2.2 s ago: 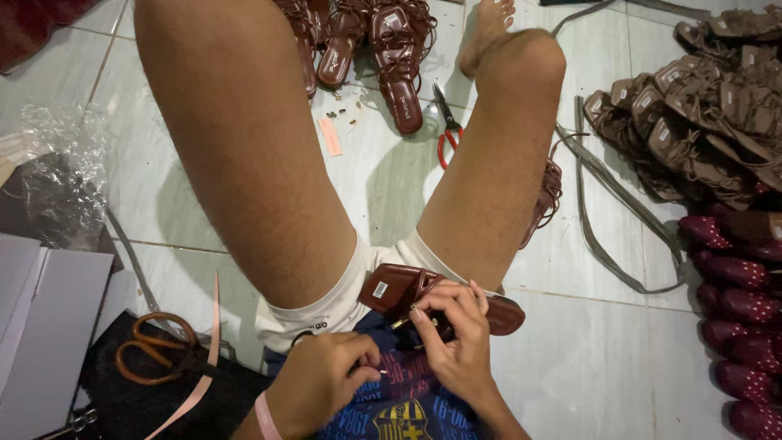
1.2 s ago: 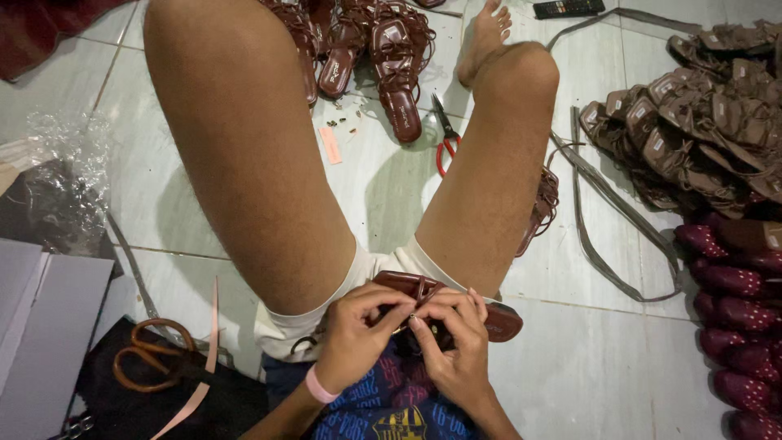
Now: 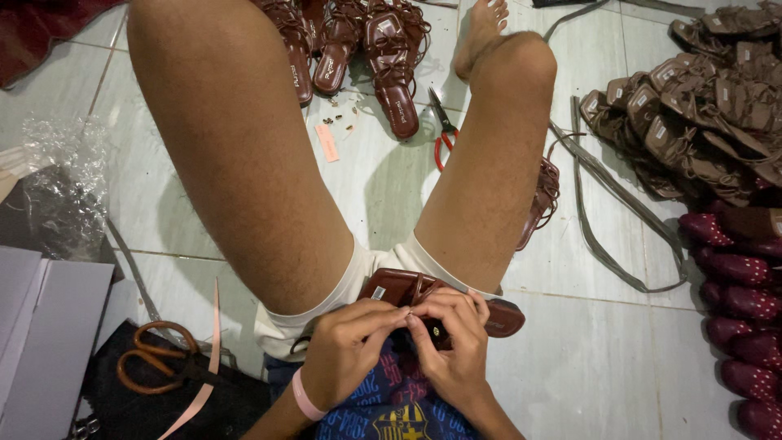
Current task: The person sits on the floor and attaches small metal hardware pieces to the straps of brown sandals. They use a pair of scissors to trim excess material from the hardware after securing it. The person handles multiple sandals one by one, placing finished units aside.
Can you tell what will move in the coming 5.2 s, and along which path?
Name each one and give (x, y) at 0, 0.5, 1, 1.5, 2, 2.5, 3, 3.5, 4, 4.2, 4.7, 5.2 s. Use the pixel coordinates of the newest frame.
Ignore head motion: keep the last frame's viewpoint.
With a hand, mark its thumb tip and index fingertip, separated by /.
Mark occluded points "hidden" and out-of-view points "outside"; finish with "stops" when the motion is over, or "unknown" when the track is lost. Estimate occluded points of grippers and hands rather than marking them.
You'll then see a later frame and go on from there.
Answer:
small metal hardware piece: (407, 314) hidden hidden hidden hidden hidden hidden hidden (426, 307) stops
left hand: (396, 324)/(405, 308) (390, 316)/(397, 299) (381, 324)/(406, 308) (396, 320)/(398, 312) (394, 318)/(391, 306) (377, 330)/(376, 322) (382, 341)/(388, 335) (381, 335)/(388, 323) (417, 307)/(419, 297) stops
right hand: (410, 319)/(417, 314) (410, 319)/(418, 312) (410, 322)/(418, 309) (409, 322)/(415, 314) (410, 323)/(416, 313) (429, 302)/(436, 296) (447, 294)/(452, 291) (437, 302)/(444, 297) (429, 311)/(437, 305) (428, 314)/(435, 307) stops

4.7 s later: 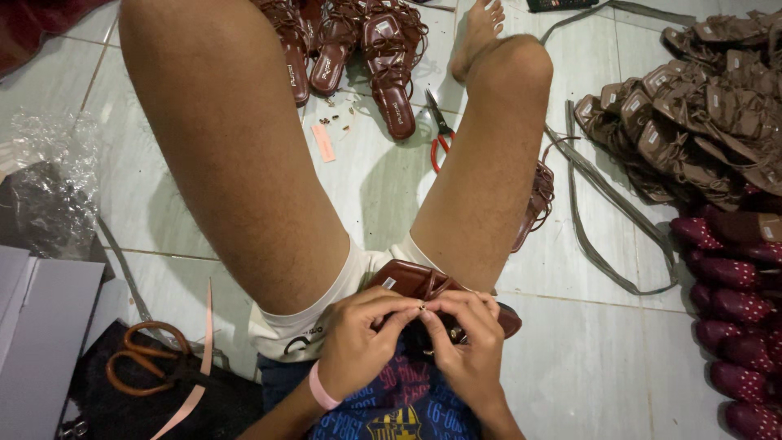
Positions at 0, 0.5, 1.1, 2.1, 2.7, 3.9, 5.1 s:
brown strappy sandal: (441, 299) (441, 299) (440, 297) (435, 300) (435, 299) (435, 315) (434, 313)
left hand: (412, 309)/(417, 301) (409, 305)/(413, 299) (406, 307)/(416, 295) (411, 311)/(414, 304) (412, 310)/(413, 307) (407, 343)/(429, 334) (404, 334)/(409, 325)
right hand: (424, 312)/(432, 304) (422, 313)/(427, 306) (425, 313)/(427, 302) (423, 325)/(430, 315) (423, 320)/(430, 311) (443, 348)/(441, 346) (430, 338)/(436, 333)

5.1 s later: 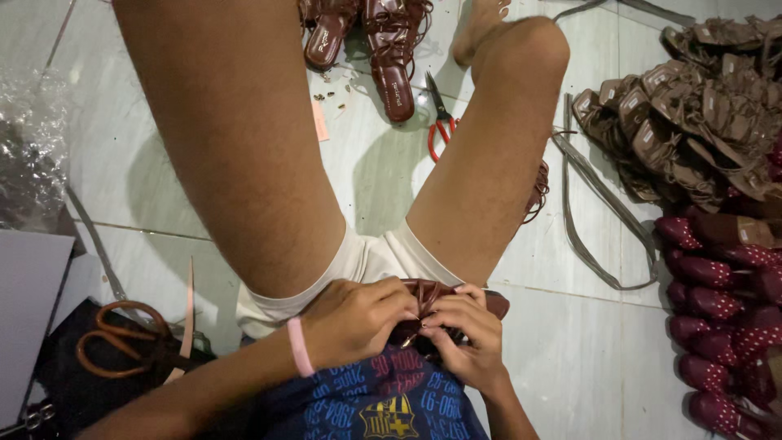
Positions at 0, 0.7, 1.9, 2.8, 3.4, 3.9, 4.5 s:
left hand: (400, 322)/(406, 313) (387, 330)/(401, 305) (390, 325)/(399, 301) (391, 315)/(392, 299) (389, 326)/(392, 310) (389, 325)/(400, 309) (388, 336)/(392, 320)
right hand: (423, 327)/(431, 322) (418, 326)/(424, 317) (417, 323)/(421, 309) (408, 322)/(416, 312) (410, 319)/(421, 310) (412, 320)/(419, 310) (414, 325)/(419, 311)

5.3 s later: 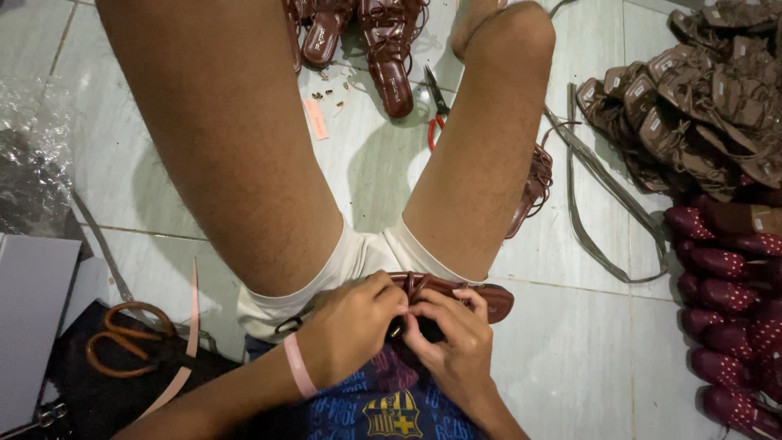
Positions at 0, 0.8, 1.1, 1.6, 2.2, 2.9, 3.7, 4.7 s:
left hand: (397, 312)/(394, 309) (395, 305)/(403, 292) (383, 318)/(406, 301) (387, 325)/(400, 304) (381, 316)/(394, 302) (384, 304)/(393, 294) (397, 316)/(403, 305) (393, 312)/(402, 301)

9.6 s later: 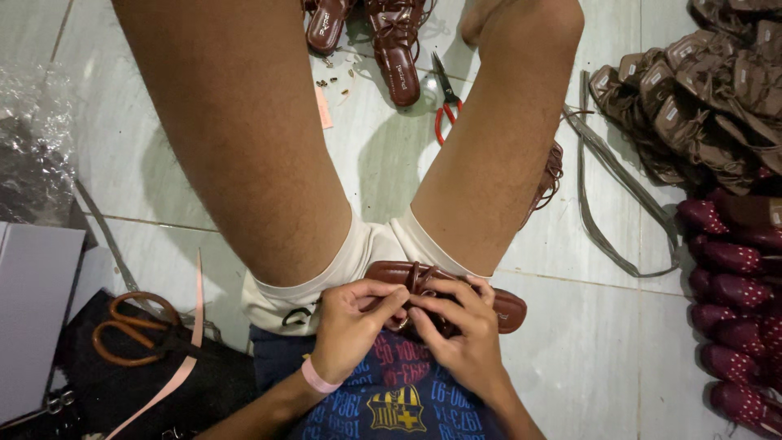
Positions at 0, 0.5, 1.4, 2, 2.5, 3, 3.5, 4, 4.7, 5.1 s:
left hand: (401, 295)/(405, 291) (406, 300)/(409, 296) (404, 296)/(408, 297) (410, 303)/(412, 300) (408, 302)/(410, 301) (407, 302)/(410, 299) (406, 302)/(409, 298) (407, 305)/(408, 303) (410, 307)/(411, 306) (408, 314)/(415, 305)
right hand: (414, 316)/(416, 299) (418, 310)/(420, 304) (416, 309)/(421, 300) (421, 312)/(425, 307) (417, 310)/(419, 302) (415, 309)/(421, 303) (412, 315)/(417, 303) (415, 314)/(418, 307) (419, 316)/(423, 309) (420, 321)/(425, 317)

